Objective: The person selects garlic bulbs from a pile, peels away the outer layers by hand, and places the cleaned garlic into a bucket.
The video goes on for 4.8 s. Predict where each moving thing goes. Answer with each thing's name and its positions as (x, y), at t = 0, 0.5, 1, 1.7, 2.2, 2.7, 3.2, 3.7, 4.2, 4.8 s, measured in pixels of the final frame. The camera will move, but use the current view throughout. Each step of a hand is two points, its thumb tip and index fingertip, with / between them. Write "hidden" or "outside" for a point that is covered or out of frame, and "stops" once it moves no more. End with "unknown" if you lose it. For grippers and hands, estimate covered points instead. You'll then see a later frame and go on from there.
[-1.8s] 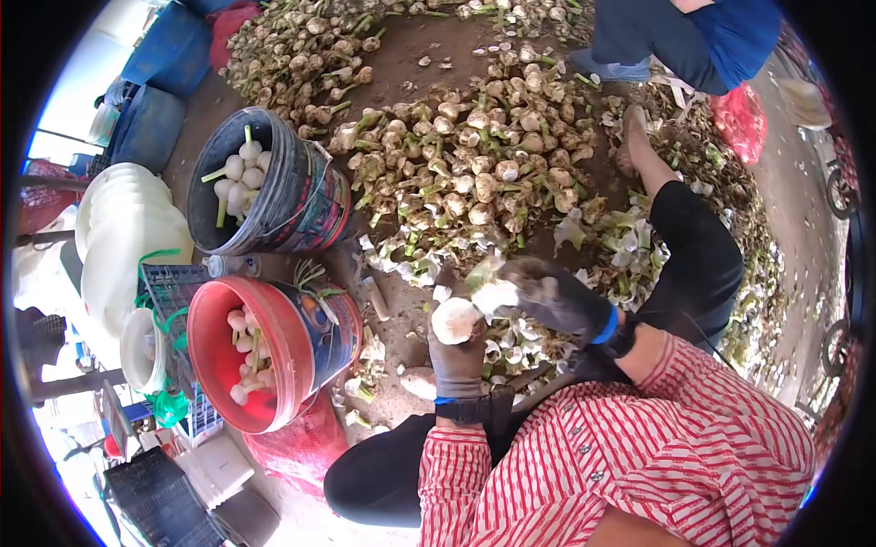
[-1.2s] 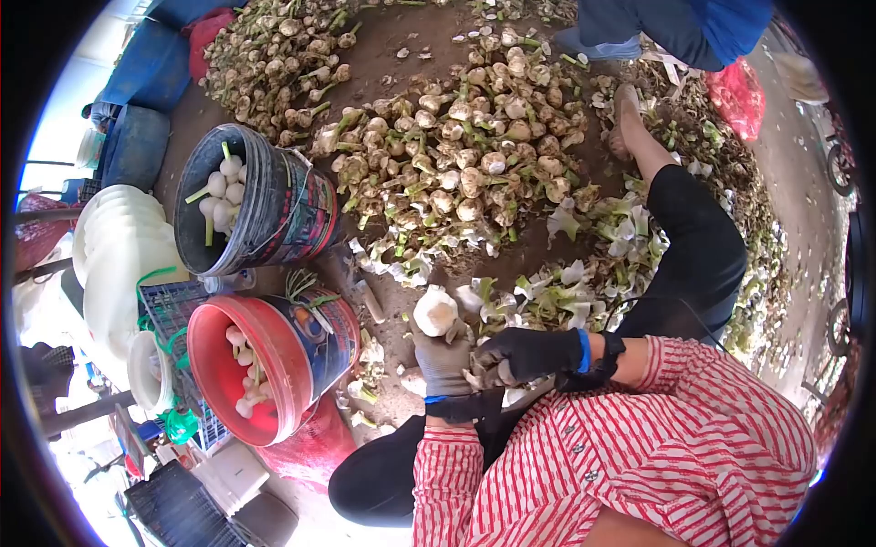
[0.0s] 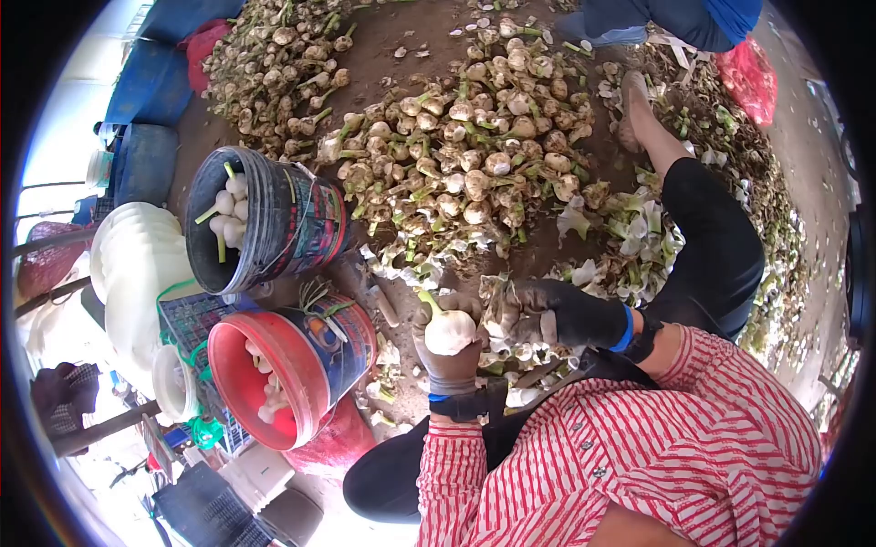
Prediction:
garlic bulb: (449, 331) (470, 342) (467, 345) (457, 325) hidden hidden hidden hidden hidden hidden
garlic bulb: hidden hidden hidden hidden hidden (497, 300) (491, 333) (473, 334) (469, 340) (471, 342)
left hand: (418, 314)/(444, 305) (438, 319)/(464, 315) (440, 314)/(456, 298) (417, 308)/(438, 297) (368, 274)/(384, 255) (515, 325)/(479, 285) (510, 340)/(480, 312) (436, 334)/(483, 316) (478, 358)/(469, 318) (453, 331)/(460, 317)
right hand: (515, 327)/(503, 328) (488, 333)/(458, 293) (488, 337)/(472, 323) (511, 373)/(484, 362) (601, 188)/(602, 176) (515, 267)/(501, 253) (504, 319)/(490, 310) (507, 314)/(491, 298) (515, 314)/(495, 311) (495, 336)/(496, 328)

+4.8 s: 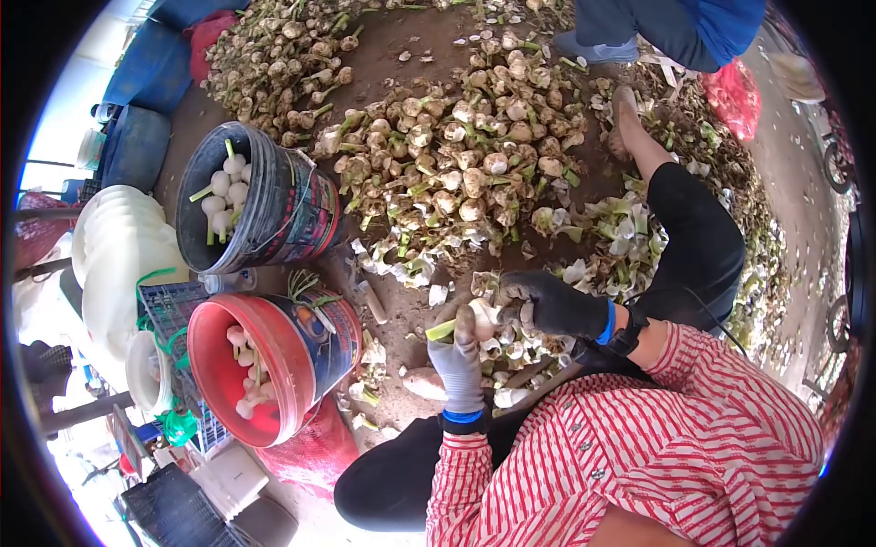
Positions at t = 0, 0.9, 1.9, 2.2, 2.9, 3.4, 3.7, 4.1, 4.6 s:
garlic bulb: (478, 320) (398, 331) hidden hidden hidden hidden hidden hidden hidden
garlic bulb: hidden hidden (500, 301) (499, 305) (484, 300) (469, 295) (482, 308) (475, 300) (489, 310)
left hand: (460, 308)/(464, 298) (428, 336)/(406, 321) (514, 316)/(483, 283) (514, 321)/(486, 283) (459, 317)/(477, 282) (462, 304)/(451, 280) (485, 331)/(474, 283) (498, 301)/(460, 279) (506, 329)/(478, 275)
right hand: (503, 312)/(504, 305) (516, 378)/(483, 374) (496, 278)/(493, 261) (515, 280)/(510, 278) (508, 287)/(496, 273) (522, 280)/(497, 263) (532, 234)/(522, 223) (500, 301)/(501, 280) (507, 283)/(503, 284)

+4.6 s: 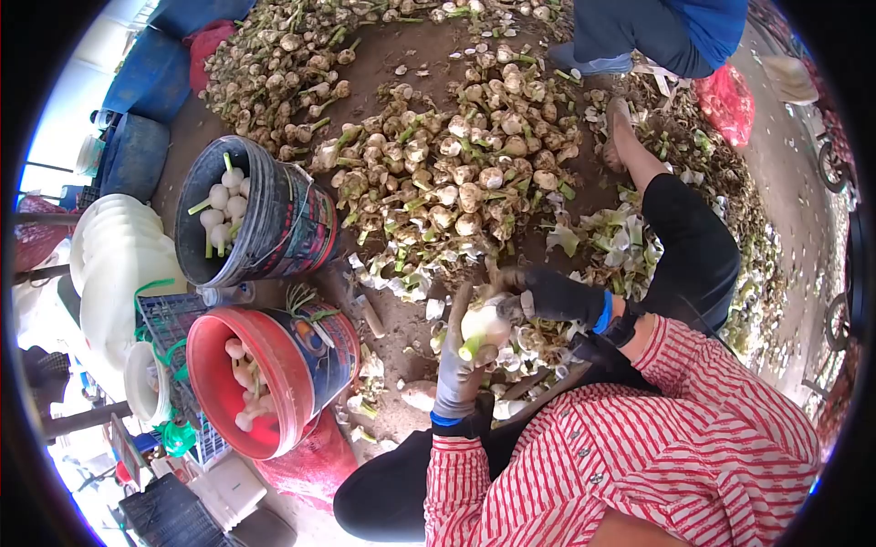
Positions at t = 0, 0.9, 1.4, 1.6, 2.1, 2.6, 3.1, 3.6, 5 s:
garlic bulb: (486, 324) (458, 329) (463, 328) (433, 345) (385, 289) (215, 212) hidden hidden hidden
garlic bulb: hidden hidden hidden hidden hidden (459, 206) (459, 318) (461, 333) (418, 346)
left hand: (502, 344)/(475, 291) (434, 329)/(444, 328) (439, 328)/(445, 325) (424, 332)/(437, 327) (332, 283)/(350, 266) (429, 282)/(430, 272) (485, 329)/(442, 295) (468, 345)/(440, 302) (421, 339)/(439, 315)
right hand: (502, 299)/(499, 299) (491, 318)/(484, 306) (496, 307)/(493, 306) (545, 322)/(524, 340) (452, 340)/(435, 333) (467, 221)/(459, 196) (468, 296)/(462, 281) (488, 304)/(473, 298) (552, 328)/(502, 307)

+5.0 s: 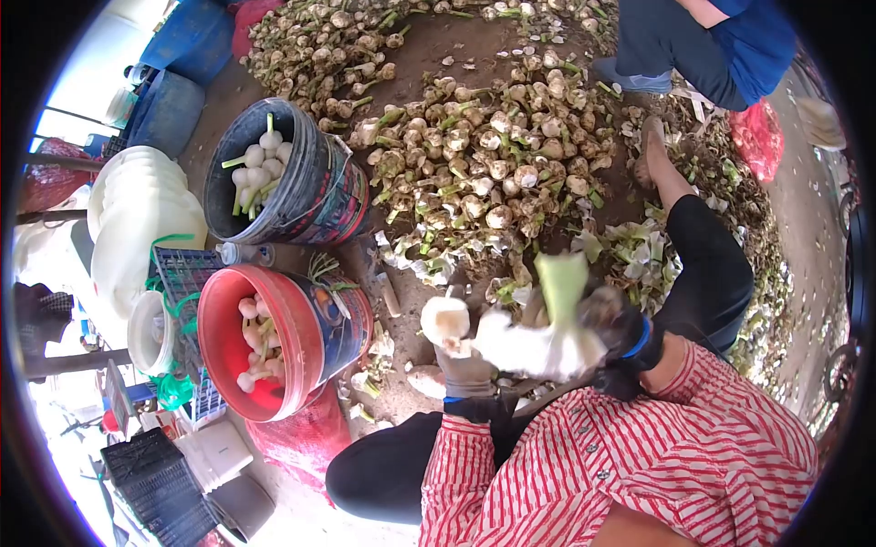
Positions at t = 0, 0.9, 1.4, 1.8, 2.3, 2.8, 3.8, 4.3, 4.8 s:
garlic bulb: (445, 320) (257, 150) stops
garlic bulb: hidden (526, 210) (502, 295) (493, 304) (485, 311) (479, 294) (479, 301) (487, 303) (462, 318)
left hand: (443, 318)/(464, 297) (467, 274)/(465, 257) (521, 300)/(491, 268) (512, 318)/(490, 284) (445, 301)/(487, 287) (470, 300)/(470, 283) (499, 304)/(461, 290) (469, 304)/(479, 289) (488, 318)/(473, 307)
right hand: (582, 312)/(535, 289) (537, 210)/(529, 199) (508, 278)/(513, 280) (527, 295)/(512, 284) (515, 297)/(501, 276) (524, 297)/(512, 291) (517, 296)/(508, 284) (513, 298)/(511, 303) (528, 348)/(519, 344)

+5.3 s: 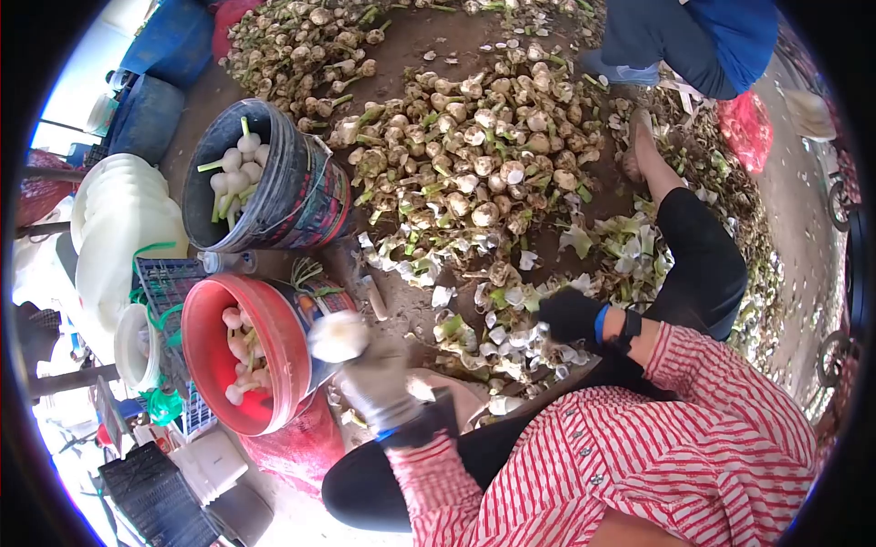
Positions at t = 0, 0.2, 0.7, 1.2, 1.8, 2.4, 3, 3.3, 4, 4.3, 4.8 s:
garlic bulb: (337, 336) (201, 369) (230, 357) stops
garlic bulb: hidden hidden (465, 290) (485, 301) (490, 300) (482, 299) (479, 293) (473, 293) (465, 291) (464, 307) (467, 295)
left hand: (335, 350)/(339, 327) (305, 341)/(322, 304) (480, 295)/(457, 276) (506, 309)/(477, 280) (508, 310)/(482, 282) (466, 317)/(469, 284) (482, 302)/(476, 285) (459, 316)/(472, 285) (474, 306)/(447, 292) (461, 330)/(453, 296) (467, 314)/(453, 296)
right hand: (541, 332)/(529, 321) (509, 286)/(501, 273) (492, 290)/(476, 274) (507, 288)/(509, 284) (507, 280)/(497, 278) (505, 286)/(496, 274) (507, 286)/(497, 265) (527, 282)/(514, 265) (510, 318)/(497, 279) (503, 297)/(495, 284) (494, 306)/(485, 283)

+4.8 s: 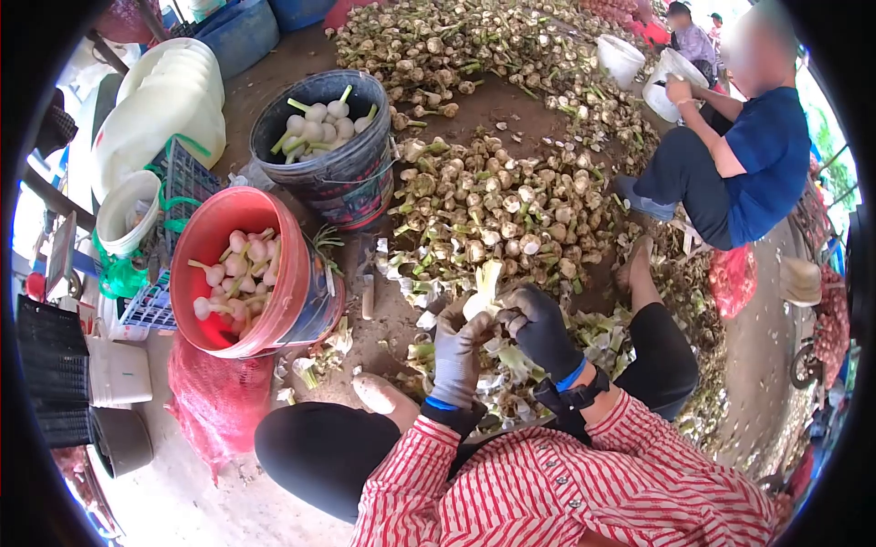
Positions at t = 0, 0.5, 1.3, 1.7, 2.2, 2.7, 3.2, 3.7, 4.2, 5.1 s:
garlic bulb: (480, 306) (496, 308) (504, 320) (521, 312) (575, 118) (575, 118) (575, 118) (575, 118) (575, 118) hidden
garlic bulb: hidden hidden hidden hidden (532, 246) (474, 301) (489, 324) (488, 309) (481, 320) (401, 215)
left hand: (483, 315)/(471, 301) (497, 323)/(484, 297) (504, 334)/(514, 303) (496, 334)/(508, 324) (478, 310)/(487, 307) (492, 307)/(467, 287) (495, 327)/(487, 306) (475, 309)/(484, 302) (476, 313)/(484, 306) (391, 242)/(409, 229)
right hand: (506, 317)/(507, 295) (536, 299)/(531, 268) (561, 300)/(536, 293) (565, 277)/(554, 271) (532, 248)/(530, 240) (507, 296)/(500, 281) (516, 315)/(512, 310) (514, 313)/(510, 291) (533, 319)/(531, 329) (541, 312)/(541, 301)

